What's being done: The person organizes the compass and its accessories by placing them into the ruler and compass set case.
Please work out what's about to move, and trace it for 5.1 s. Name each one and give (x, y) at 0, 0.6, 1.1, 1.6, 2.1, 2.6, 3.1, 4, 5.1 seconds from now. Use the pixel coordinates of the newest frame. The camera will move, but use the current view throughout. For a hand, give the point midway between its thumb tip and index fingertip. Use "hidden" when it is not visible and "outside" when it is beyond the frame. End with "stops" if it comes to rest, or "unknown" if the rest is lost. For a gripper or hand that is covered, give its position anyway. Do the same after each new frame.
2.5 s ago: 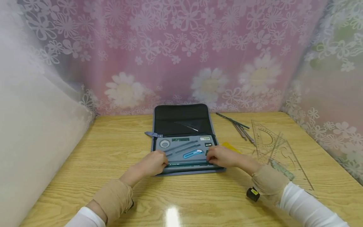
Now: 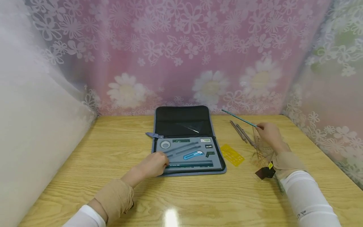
green pencil: (240, 119) (223, 128) (199, 154) (192, 160) (189, 162) stops
right hand: (259, 128) (246, 135) (226, 151) (220, 158) (212, 161) stops

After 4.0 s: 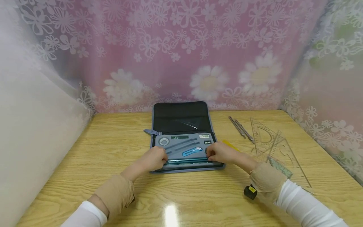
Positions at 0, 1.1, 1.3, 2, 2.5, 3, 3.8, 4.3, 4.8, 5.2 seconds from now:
silver drawing compass: (244, 131) (243, 129) (243, 128) (239, 126) (237, 124) (201, 134) (178, 151) stops
left hand: (166, 162) (167, 161) (167, 161) (166, 160) (166, 161) (166, 162) (170, 161) (168, 155) stops

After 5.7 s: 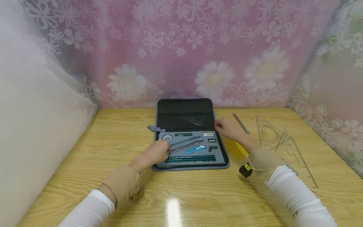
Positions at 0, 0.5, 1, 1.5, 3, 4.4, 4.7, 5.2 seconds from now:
silver mechanical pencil: (241, 124) (239, 122) (239, 123) (242, 125) (198, 131) (181, 143) stops
right hand: (219, 128) (246, 128) (251, 133) (255, 134) (216, 132) (194, 140) stops

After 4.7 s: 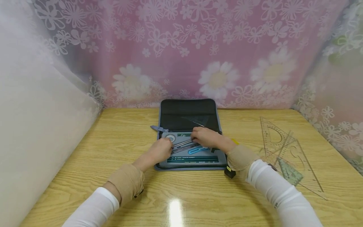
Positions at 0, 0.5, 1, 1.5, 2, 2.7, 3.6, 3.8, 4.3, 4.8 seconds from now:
left hand: (176, 149) (176, 150) (175, 150) (176, 151) (176, 151) (170, 128) (164, 111) (162, 111) (162, 97) unknown
right hand: (196, 141) (197, 140) (199, 139) (201, 140) (201, 140) (202, 140) (203, 141) stops

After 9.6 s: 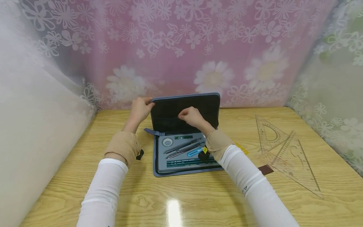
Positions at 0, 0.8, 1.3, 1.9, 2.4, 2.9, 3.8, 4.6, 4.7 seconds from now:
small clear protractor: (268, 158) (268, 158) (268, 158) (268, 158) (268, 157) (273, 150) (250, 125) (206, 118) (205, 114)
left hand: (158, 100) (158, 100) (158, 100) (158, 100) (157, 100) (158, 101) (157, 101) (156, 118) (155, 118)
right hand: (182, 116) (185, 119) (218, 127) (262, 140) (270, 157) (276, 146) (249, 122) (215, 113) (213, 109)

